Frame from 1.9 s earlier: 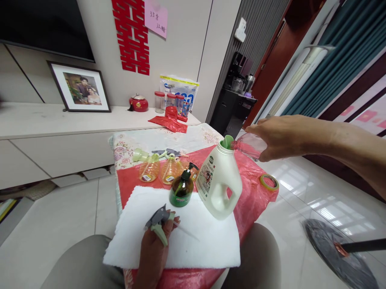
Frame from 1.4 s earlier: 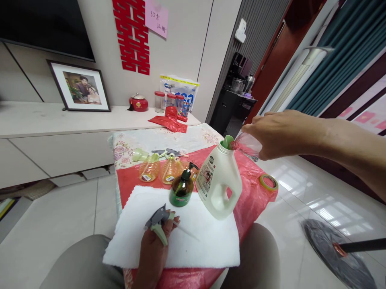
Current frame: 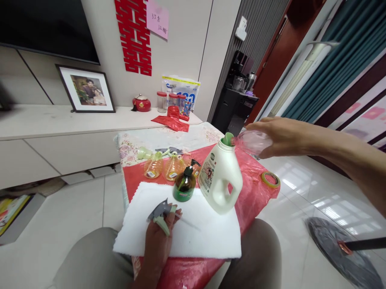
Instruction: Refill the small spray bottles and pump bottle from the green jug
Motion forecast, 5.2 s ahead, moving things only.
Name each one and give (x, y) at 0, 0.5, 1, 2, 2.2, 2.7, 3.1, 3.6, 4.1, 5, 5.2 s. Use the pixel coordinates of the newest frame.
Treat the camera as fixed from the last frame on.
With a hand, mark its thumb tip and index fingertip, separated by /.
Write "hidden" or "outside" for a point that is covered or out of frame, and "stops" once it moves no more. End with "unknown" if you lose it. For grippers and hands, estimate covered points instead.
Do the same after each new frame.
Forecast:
pink translucent spray bottle: (253, 142) (233, 226) (222, 231) (208, 236) (209, 236) (204, 244) (197, 250) (196, 242) (181, 237) (159, 181) (163, 182)
grey and green trigger spray head: (161, 213) (146, 202) (169, 203) (193, 210) (195, 206) (190, 214) (187, 222) (193, 208) (176, 207) (160, 160) (161, 160)
left hand: (175, 210)/(172, 205) (166, 193)/(160, 191) (188, 196)/(175, 191) (199, 210)/(196, 197) (198, 209)/(201, 200) (192, 220)/(190, 207) (195, 233)/(192, 213) (184, 218)/(192, 213) (186, 238)/(181, 204) (175, 184)/(154, 166) (175, 190)/(150, 171)
right hand: (262, 151)/(247, 131) (237, 243)/(228, 203) (222, 246)/(216, 206) (213, 250)/(204, 209) (212, 251)/(203, 209) (209, 264)/(198, 214) (203, 273)/(196, 214) (202, 264)/(198, 211) (185, 253)/(187, 205) (202, 250)/(200, 226) (205, 247)/(202, 226)

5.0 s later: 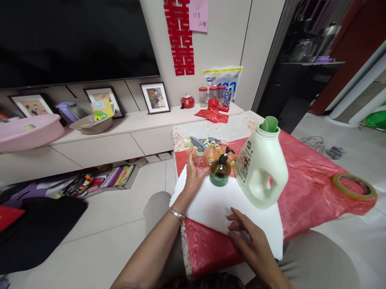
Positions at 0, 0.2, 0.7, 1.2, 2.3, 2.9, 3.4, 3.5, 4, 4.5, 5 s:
pale green detergent jug: (262, 166) (262, 166) (262, 166) (262, 166) (261, 167) (262, 167) (262, 168) (262, 167) (259, 164) (265, 167) (267, 172)
translucent green jug cap: (186, 143) (186, 143) (186, 143) hidden hidden hidden hidden hidden (202, 106) (268, 113) (267, 126)
left hand: (211, 169)/(194, 152) (211, 174)/(192, 156) (205, 194)/(199, 183) (216, 209)/(216, 206) (218, 211)/(221, 208) (199, 189)/(201, 187) (192, 140)/(190, 134) (194, 139)/(192, 136) (207, 113)/(202, 104) (282, 123)/(273, 110) (272, 144)/(257, 119)
right hand: (233, 230)/(231, 209) (236, 229)/(234, 211) (234, 228)/(230, 215) (256, 216)/(254, 213) (267, 174)/(272, 174) (272, 177)/(278, 180) (271, 178)/(278, 183) (271, 179)/(278, 185) (271, 176)/(277, 179) (273, 177)/(273, 173) (274, 176)/(271, 173)

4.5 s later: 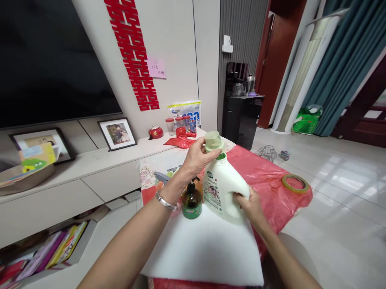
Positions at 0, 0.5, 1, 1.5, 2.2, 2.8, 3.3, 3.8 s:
translucent green jug cap: (213, 143) (217, 152) stops
left hand: (223, 151)/(217, 140) (223, 168)/(209, 148) (191, 259)/(197, 261) (147, 288)/outside (171, 260)/outside (170, 262)/outside (174, 259)/outside (176, 259)/outside
right hand: (236, 194)/(236, 191) (235, 194)/(235, 190) (238, 246)/(237, 237) (226, 274)/outside (212, 249)/(215, 279) (209, 248)/(213, 279) stops

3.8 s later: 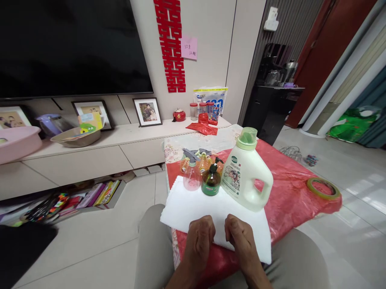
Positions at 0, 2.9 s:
left hand: (204, 217)/(207, 244) (206, 159)/(208, 143)
right hand: (229, 217)/(228, 241) (287, 142)/(296, 122)

